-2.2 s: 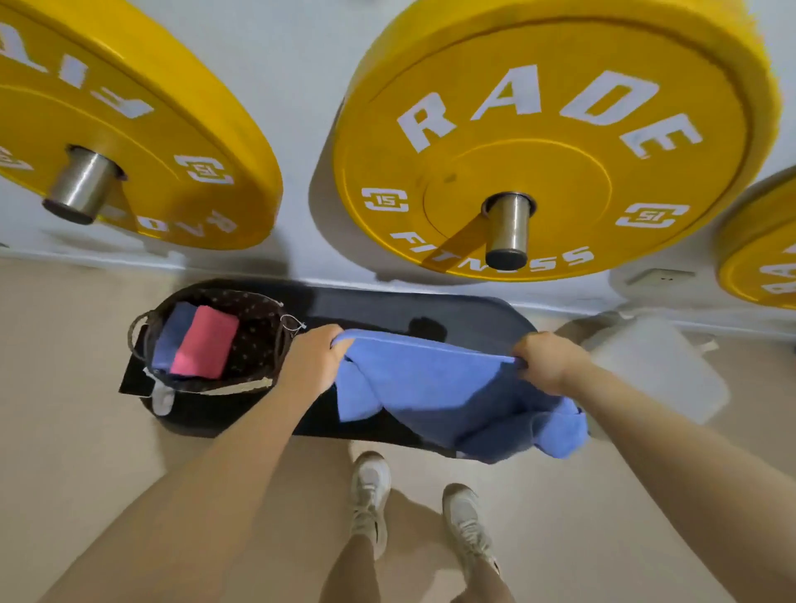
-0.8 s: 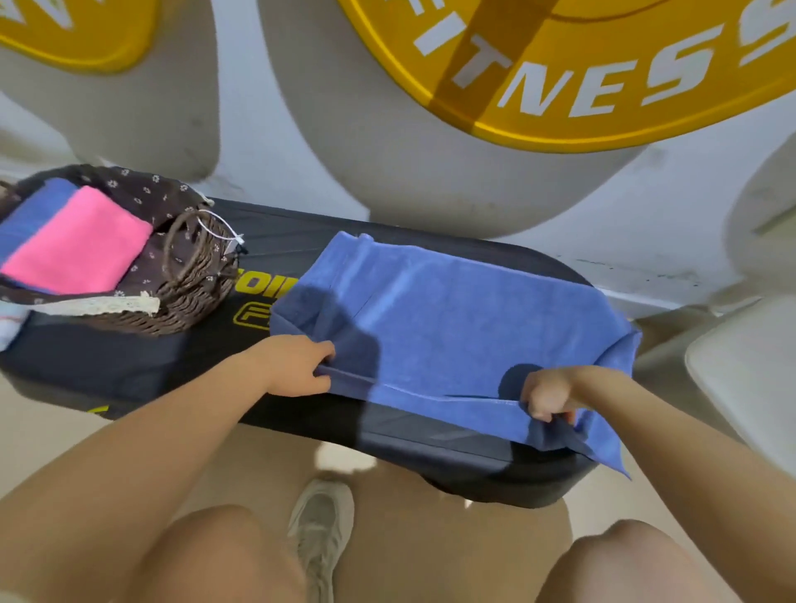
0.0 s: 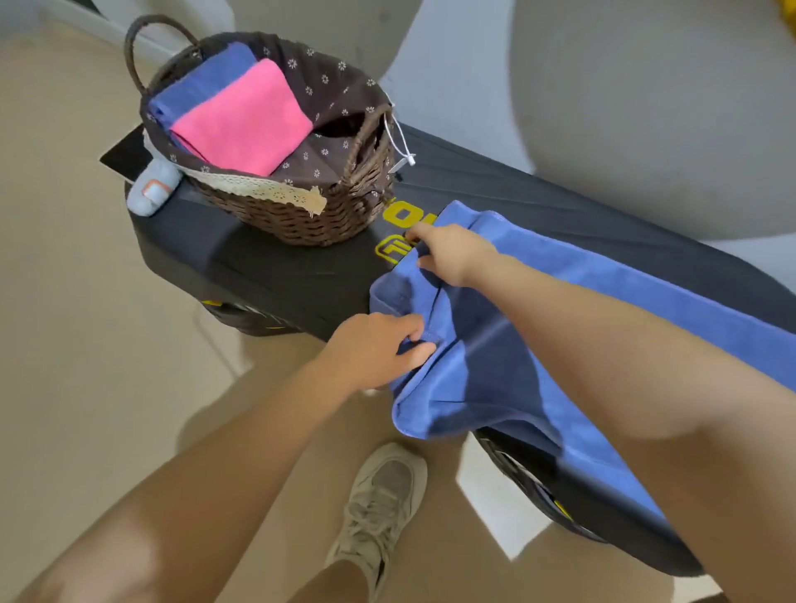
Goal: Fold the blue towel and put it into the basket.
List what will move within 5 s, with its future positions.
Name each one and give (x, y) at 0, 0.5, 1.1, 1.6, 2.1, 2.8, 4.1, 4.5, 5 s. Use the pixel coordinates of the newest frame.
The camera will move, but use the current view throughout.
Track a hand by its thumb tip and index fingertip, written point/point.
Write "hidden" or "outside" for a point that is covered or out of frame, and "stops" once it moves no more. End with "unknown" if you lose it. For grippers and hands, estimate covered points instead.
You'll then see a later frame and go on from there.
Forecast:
blue towel: (560, 367) (539, 389) (533, 385) (483, 369) (535, 360) (569, 341) (557, 376) (540, 374) (555, 391)
left hand: (433, 340)/(408, 337) (333, 303)/(320, 305) (312, 292)/(298, 309) (263, 325)/(248, 327) (533, 292)/(537, 285) (766, 462)/(788, 404) (702, 551)/(728, 493) (660, 519)/(676, 474) (758, 508)/(752, 492)
right hand: (425, 257)/(415, 242) (442, 245)/(426, 237) (431, 223)/(440, 211) (414, 180)/(409, 140) (659, 304)/(650, 283) (767, 541)/outside (747, 569)/(770, 596) (759, 566)/(769, 585) (768, 558)/(759, 554)

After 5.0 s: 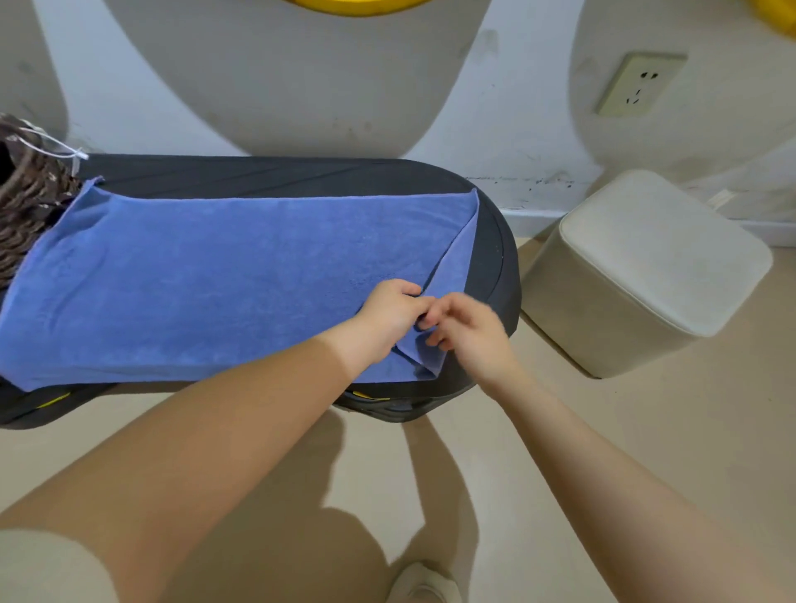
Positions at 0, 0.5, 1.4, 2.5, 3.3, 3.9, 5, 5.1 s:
blue towel: (243, 283) (266, 273) (138, 309) (137, 279) (90, 253) (89, 292) (97, 256) (99, 251)
left hand: (437, 299)/(432, 292) (407, 291)/(408, 308) (53, 286)/(51, 309) outside (42, 298)/(18, 295) (55, 283)/(38, 291) (27, 271)/(25, 302) (24, 267)/(24, 291)
right hand: (440, 323)/(425, 320) (465, 239)/(456, 231) (128, 191)/(97, 187) (70, 298)/(65, 303) (40, 298)/(32, 296) (87, 266)/(84, 274) (43, 296)/(44, 289) (63, 296)/(48, 274)

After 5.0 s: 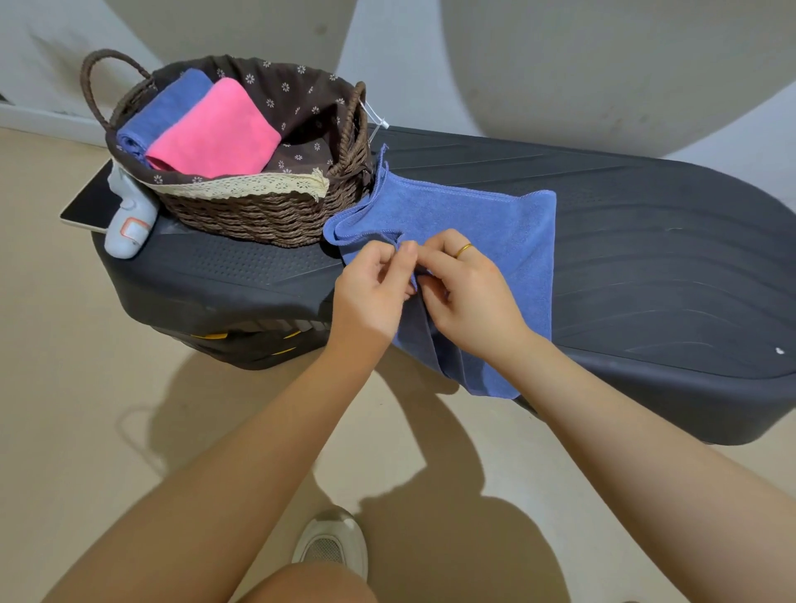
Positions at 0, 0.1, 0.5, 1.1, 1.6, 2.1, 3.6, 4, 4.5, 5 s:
blue towel: (479, 236) (485, 230) (663, 149) hidden outside (734, 116) (582, 278) (582, 277) (592, 244) (588, 247)
left hand: (405, 240)/(406, 272) (403, 236)/(416, 262) outside/(506, 0) outside outside (472, 159)/(486, 174) (479, 176)/(471, 185) (501, 176)/(497, 172) (496, 127)/(496, 120) (527, 225)/(520, 181)
right hand: (423, 269)/(400, 259) (431, 271)/(410, 245) (660, 222)/(620, 189) outside outside outside (686, 213)/(676, 210) (695, 210)/(682, 212) (721, 172)/(702, 168) (614, 228)/(641, 198)

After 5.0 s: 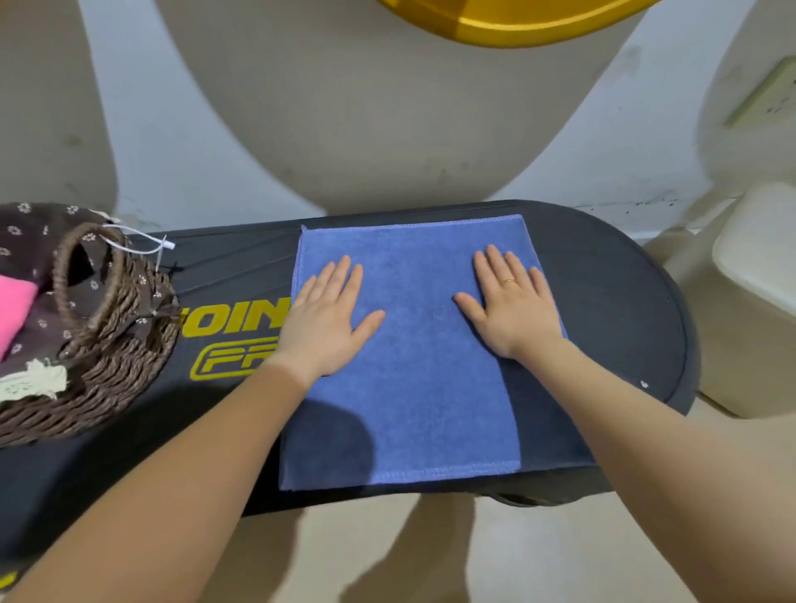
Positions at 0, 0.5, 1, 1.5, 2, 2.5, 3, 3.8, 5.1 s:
blue towel: (423, 348) (423, 348) (423, 348) (437, 381) (427, 371) (421, 336) (416, 327) (419, 334) (426, 341)
left hand: (374, 312)/(355, 263) (448, 481)/(450, 431) (418, 434)/(452, 408) (316, 432)/(312, 450) (295, 342)/(302, 346) (301, 275)/(304, 283) (299, 267)/(290, 274) (391, 350)/(347, 281) (411, 311)/(419, 276)
right hand: (462, 292)/(480, 251) (494, 482)/(507, 423) (593, 448)/(560, 428) (621, 425)/(637, 441) (576, 318)/(581, 339) (529, 267)/(531, 282) (530, 248)/(539, 265) (469, 312)/(481, 270) (448, 297)/(463, 302)

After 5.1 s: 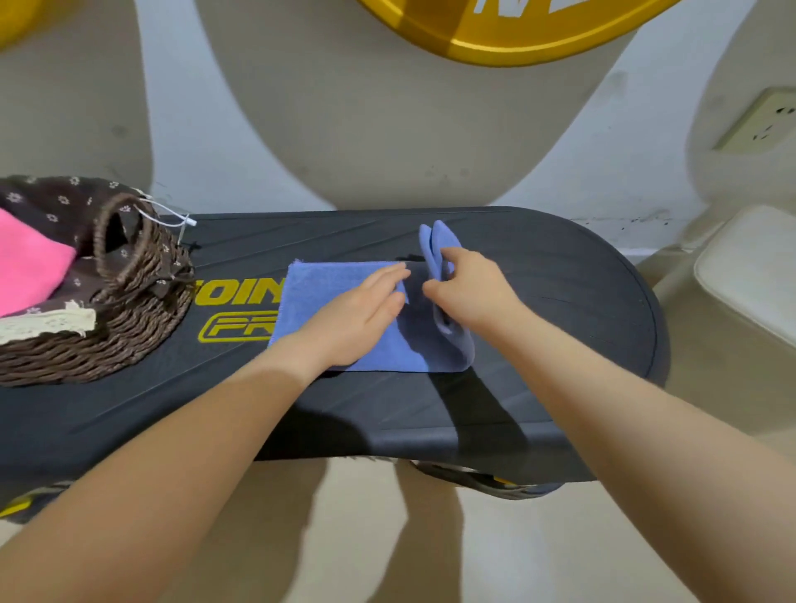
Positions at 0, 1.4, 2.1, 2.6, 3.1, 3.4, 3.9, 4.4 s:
blue towel: (410, 323) (354, 309) (406, 310) (416, 308) (404, 307) (369, 292) (89, 264) (26, 268)
left hand: (397, 292)/(408, 263) (315, 297)/(299, 306) (391, 293)/(403, 290) (431, 343)/(409, 255) (385, 300)/(396, 284) (354, 346)/(352, 265) (1, 280)/(29, 217) outside
right hand: (430, 282)/(443, 286) (356, 320)/(369, 275) (409, 266)/(418, 269) (430, 267)/(429, 271) (432, 355)/(424, 345) (399, 260)/(386, 262) (19, 197)/(47, 123) (7, 220)/(30, 228)

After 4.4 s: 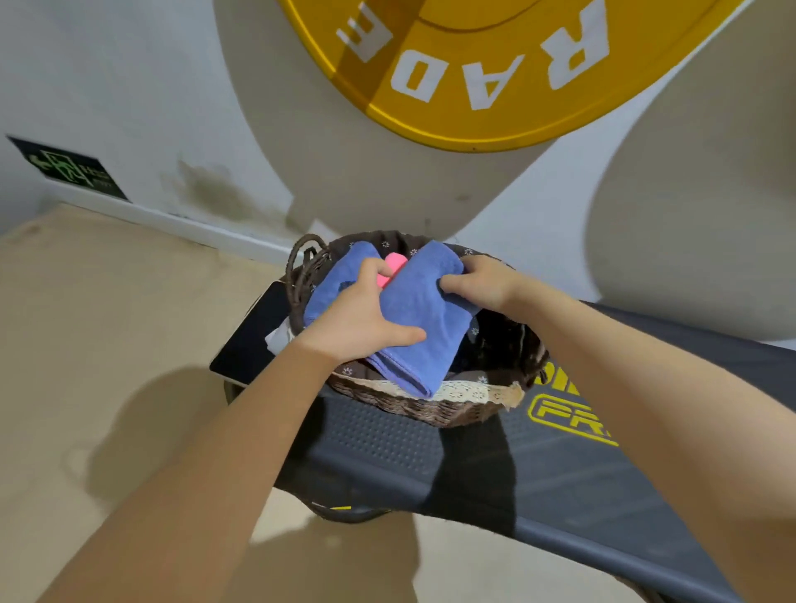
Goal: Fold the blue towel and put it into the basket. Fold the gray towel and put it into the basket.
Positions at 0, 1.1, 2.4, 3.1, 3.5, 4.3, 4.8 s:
blue towel: (420, 317) (403, 307) hidden hidden hidden hidden hidden
left hand: (423, 329)/(396, 277) (453, 395)/(413, 384) unknown
right hand: (440, 284)/(435, 286) (444, 326)/(423, 293) unknown

